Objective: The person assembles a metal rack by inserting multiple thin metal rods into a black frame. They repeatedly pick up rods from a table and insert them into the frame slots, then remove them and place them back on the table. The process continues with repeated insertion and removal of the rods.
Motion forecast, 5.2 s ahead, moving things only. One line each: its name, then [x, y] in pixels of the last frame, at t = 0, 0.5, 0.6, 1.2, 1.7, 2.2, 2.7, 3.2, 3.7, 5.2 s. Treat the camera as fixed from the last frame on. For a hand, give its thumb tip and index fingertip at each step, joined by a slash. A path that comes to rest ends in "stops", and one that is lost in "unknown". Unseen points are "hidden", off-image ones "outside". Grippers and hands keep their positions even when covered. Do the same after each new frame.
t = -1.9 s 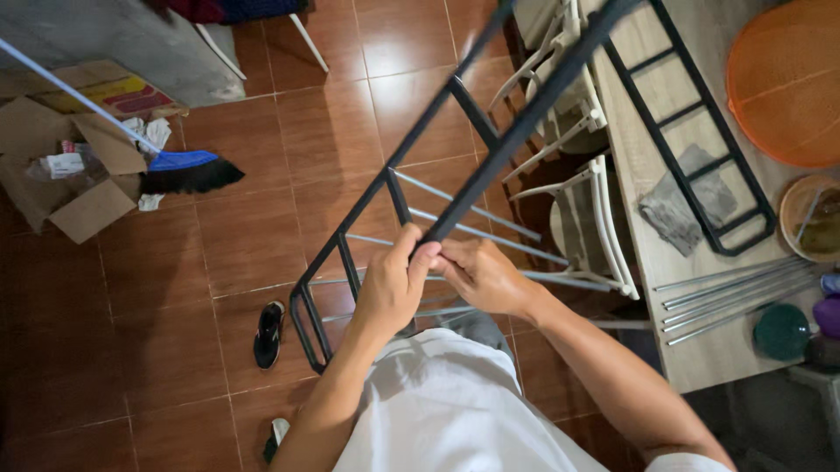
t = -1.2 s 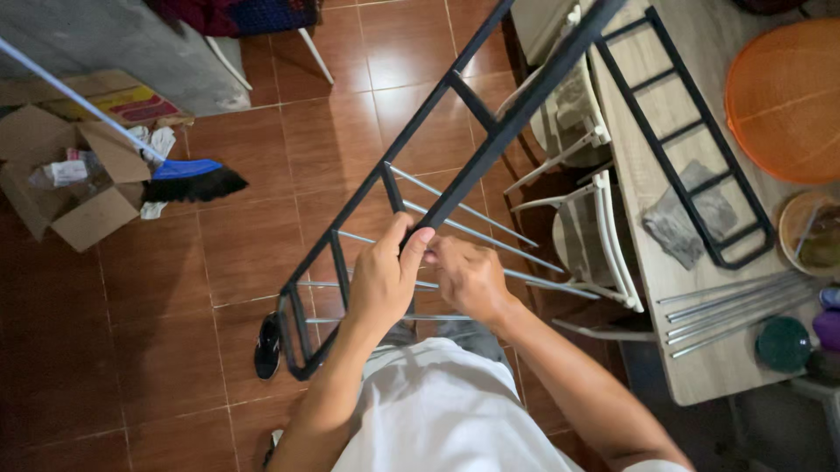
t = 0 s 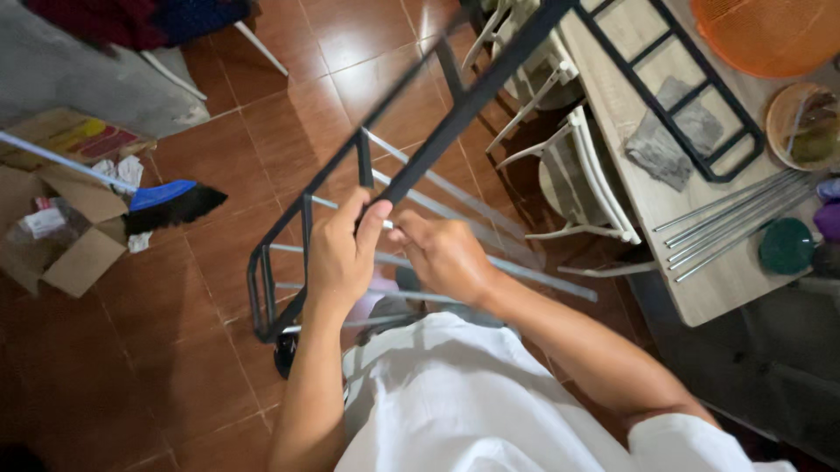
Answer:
black ladder-shaped rack frame: [387, 164] [254, 137] [208, 148] [275, 121] [439, 91] [458, 90] [449, 113] [464, 141] [417, 214] [387, 239]
thin silver metal rod: [495, 262] [516, 331] [516, 298] [684, 168] [740, 184] [758, 178] hidden hidden hidden hidden
thin silver metal rod: [457, 219] [395, 133] [347, 113] [424, 85] [564, 86] [565, 101] [576, 137] [581, 203] [515, 206] [486, 274]
thin silver metal rod: [446, 186] [385, 104] [328, 76] [405, 61] [557, 55] [559, 68] [572, 98] [571, 155] [511, 165] [496, 207]
left hand: [386, 201]/[376, 209] [250, 153]/[264, 165] [201, 152]/[228, 167] [287, 147]/[291, 166] [434, 110]/[424, 134] [460, 118]/[445, 142] [451, 159]/[445, 162] [433, 200]/[442, 211] [405, 181]/[399, 181] [381, 184]/[382, 196]
right hand: [397, 240]/[403, 242] [459, 260]/[457, 286] [503, 232]/[485, 238] [728, 280]/[735, 286] [671, 235]/[673, 230] [701, 202]/[705, 209] [734, 205]/[742, 197] [490, 178]/[486, 178] [438, 213]/[448, 214] [401, 225]/[416, 238]

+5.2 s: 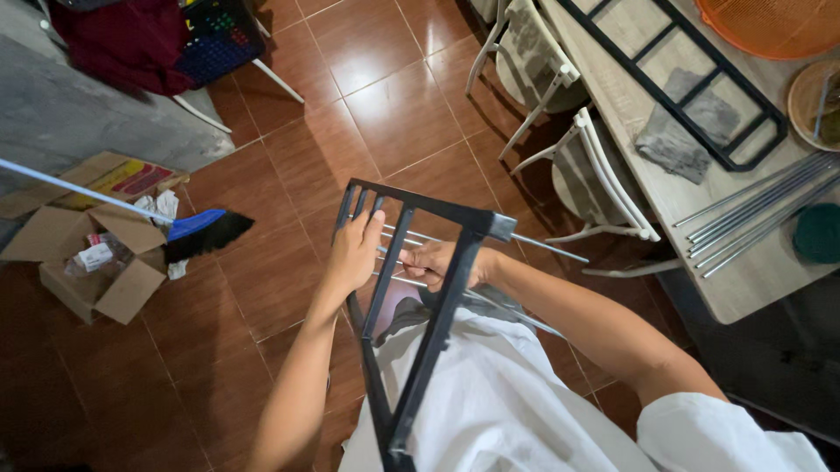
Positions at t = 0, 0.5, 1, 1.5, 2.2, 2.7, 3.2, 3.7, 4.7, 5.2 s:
black ladder-shaped rack frame: [387, 269] [227, 223] [304, 187] [418, 152] [440, 156] [423, 215] [387, 253] [391, 231] [431, 248] [422, 241]
thin silver metal rod: [486, 299] [529, 236] [684, 207] [805, 193] [795, 179] [769, 230] stops
thin silver metal rod: [492, 231] [358, 121] [397, 128] [479, 139] [493, 145] [531, 194] [519, 236] [526, 264] [548, 340] [544, 297]
thin silver metal rod: hidden hidden hidden hidden hidden hidden [510, 167] [530, 165] [621, 257] [571, 190]
left hand: [377, 216]/[381, 227] [229, 187]/[249, 208] [332, 172]/[333, 184] [429, 138]/[436, 161] [450, 136]/[456, 160] [447, 170]/[447, 196] [385, 205]/[404, 208] [398, 221]/[382, 217] [451, 258]/[433, 256] [445, 233]/[429, 237]
right hand: [400, 253]/[416, 265] [523, 184]/[520, 184] [739, 256]/[729, 248] [763, 241]/[778, 231] [731, 212]/[759, 202] [640, 148]/[640, 140] [456, 203]/[449, 212] [438, 261]/[453, 264] [468, 309]/[482, 330] [461, 286]/[476, 293]

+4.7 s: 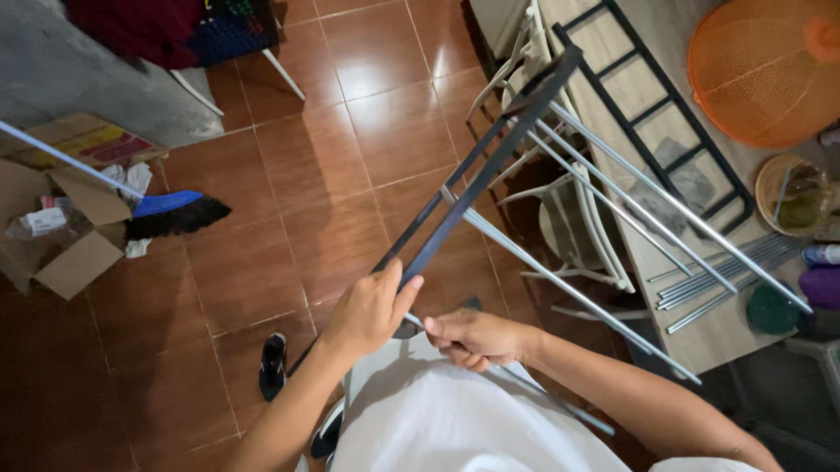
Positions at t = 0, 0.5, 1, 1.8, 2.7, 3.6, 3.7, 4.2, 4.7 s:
black ladder-shaped rack frame: [400, 269] [393, 261] [409, 242] [372, 163] [565, 123] [555, 151] [539, 160] [469, 230] [430, 275]
thin silver metal rod: [512, 374] [513, 330] [534, 321] [586, 374] [748, 260] [753, 254] [734, 306] stops
thin silver metal rod: [581, 296] [540, 227] [570, 212] [516, 169] [673, 139] [668, 183] [645, 189] [603, 287] [566, 329]
thin silver metal rod: hidden hidden hidden hidden hidden [664, 168] [646, 175] [598, 253] [553, 295]
thin silver metal rod: hidden hidden hidden hidden hidden [657, 153] [646, 161] [591, 224] [543, 265]
left hand: [419, 280]/[402, 278] [415, 256]/[401, 258] [429, 240]/[413, 247] [386, 169]/[361, 185] [568, 133]/[547, 153] [556, 170]/[536, 184] [541, 186]/[519, 200] [469, 235]/[451, 220] [450, 269]/[439, 256]
right hand: [431, 334]/[443, 357] [426, 310]/[442, 319] [444, 301]/[468, 307] [559, 307]/[575, 325] [775, 284]/[791, 273] [807, 250]/[817, 244] [770, 215]/[769, 209] [516, 265]/[535, 270] [468, 317]/[485, 315]

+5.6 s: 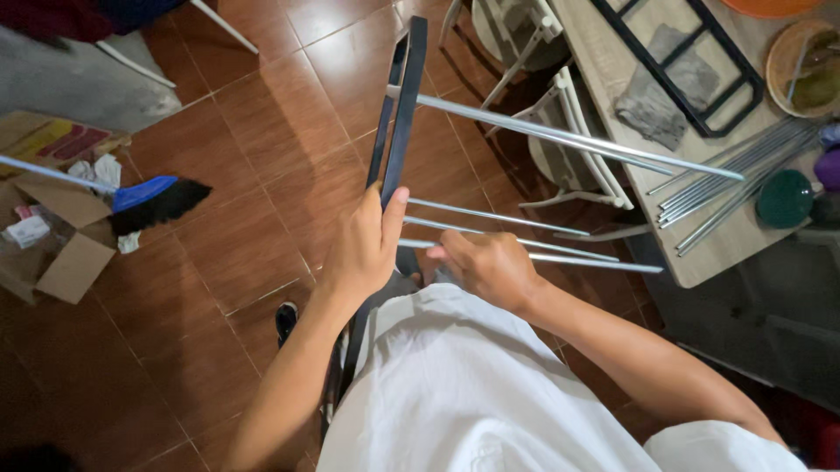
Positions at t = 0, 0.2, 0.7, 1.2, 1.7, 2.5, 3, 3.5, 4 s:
black ladder-shaped rack frame: [383, 210] [400, 217] [266, 135] [369, 97] [534, 40] [519, 56] [502, 156] [441, 239] [444, 268]
thin silver metal rod: [532, 257] [522, 317] [570, 222] [742, 265] [808, 151] [796, 142] hidden hidden hidden
thin silver metal rod: [512, 240] [504, 270] [396, 167] [493, 95] [631, 79] [616, 102] [592, 198] [583, 245] [570, 278]
thin silver metal rod: [499, 218] [505, 241] [365, 128] [485, 64] [640, 45] [623, 65] [610, 146] [568, 200] [587, 216]
left hand: [403, 199]/[398, 201] [419, 225]/[407, 225] [296, 145]/[283, 156] [388, 74]/[370, 92] [551, 30]/[514, 79] [532, 61]/[506, 96] [491, 179]/[490, 205] [446, 217]/[442, 223] [450, 243]/[442, 219]
right hand: [431, 260]/[450, 263] [439, 269]/[458, 301] [557, 224]/[556, 222] [765, 299]/[757, 288] [757, 184]/[768, 174] [751, 160]/[768, 158] [528, 180]/[526, 174] [476, 251]/[490, 251] [486, 289]/[474, 275]

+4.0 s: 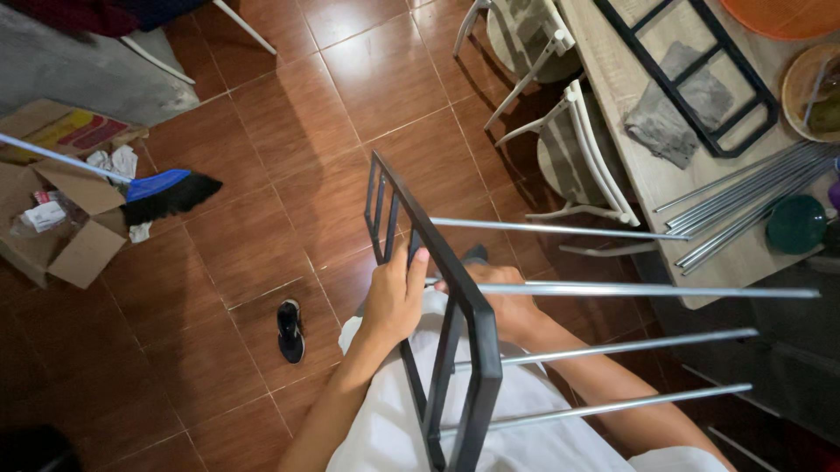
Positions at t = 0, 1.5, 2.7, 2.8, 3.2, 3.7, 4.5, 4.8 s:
black ladder-shaped rack frame: [413, 275] [353, 169] [497, 159] [492, 170] [480, 190] [428, 216] [412, 216] [415, 232]
thin silver metal rod: [538, 291] [688, 267] [792, 157] hidden hidden hidden hidden hidden
thin silver metal rod: [558, 229] [446, 56] [613, 103] [613, 109] [658, 117] [575, 149] [560, 253] [554, 287]
left hand: [420, 251]/[415, 226] [335, 127]/[353, 157] [507, 123]/[512, 156] [504, 129]/[509, 159] [491, 149]/[499, 174] [434, 185]/[437, 200] [436, 236]/[436, 224] [437, 262]/[422, 238]
right hand: [455, 298]/[443, 284] [711, 320]/[705, 304] [754, 183]/[770, 182] [770, 189]/[779, 188] outside outside [430, 258]/[434, 243] [439, 293]/[447, 293]

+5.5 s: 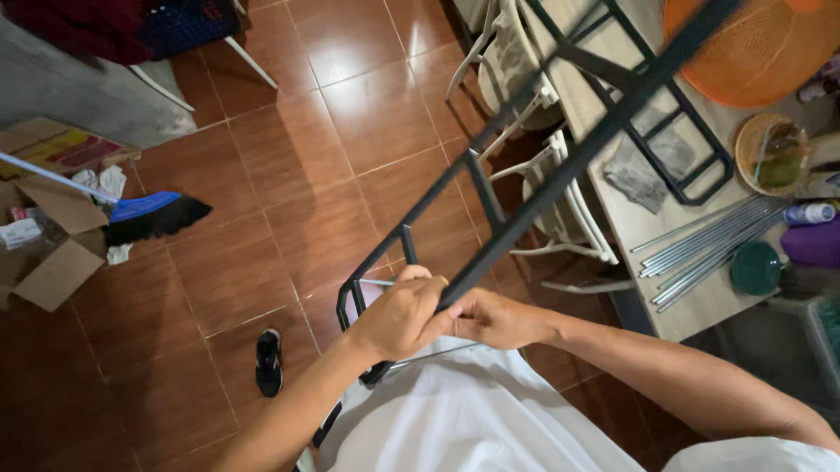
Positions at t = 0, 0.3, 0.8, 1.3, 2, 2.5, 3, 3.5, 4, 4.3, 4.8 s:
black ladder-shaped rack frame: [486, 210] [491, 197] [458, 187] [445, 181] [396, 109] [525, 62] [563, 35] [506, 145] [476, 213] [469, 258] [455, 226]
thin silver metal rod: [536, 303] [540, 310] [547, 323] [556, 301] [691, 287] [797, 216] [782, 197] hidden hidden hidden hidden
thin silver metal rod: hidden hidden hidden hidden [505, 284] [609, 235] [625, 246] [626, 275] [617, 271] [623, 266] [610, 313]
left hand: [454, 314]/[452, 308] [444, 312]/[441, 282] [445, 303]/[441, 291] [447, 292]/[444, 289] [405, 155]/[402, 170] [528, 99]/[523, 111] [550, 106]/[544, 114] [521, 143]/[509, 158] [484, 208]/[471, 176] [507, 285]/[486, 238] [488, 338]/[489, 274]
right hand: [446, 331]/[440, 334] [444, 326]/[452, 344] [446, 326]/[446, 332] [454, 316]/[460, 306] [753, 286]/[758, 291] [738, 258]/[741, 261] [726, 216]/[732, 219] [621, 251]/[614, 248] [523, 267]/[529, 262] [500, 264]/[521, 263] [513, 318]/[531, 320]

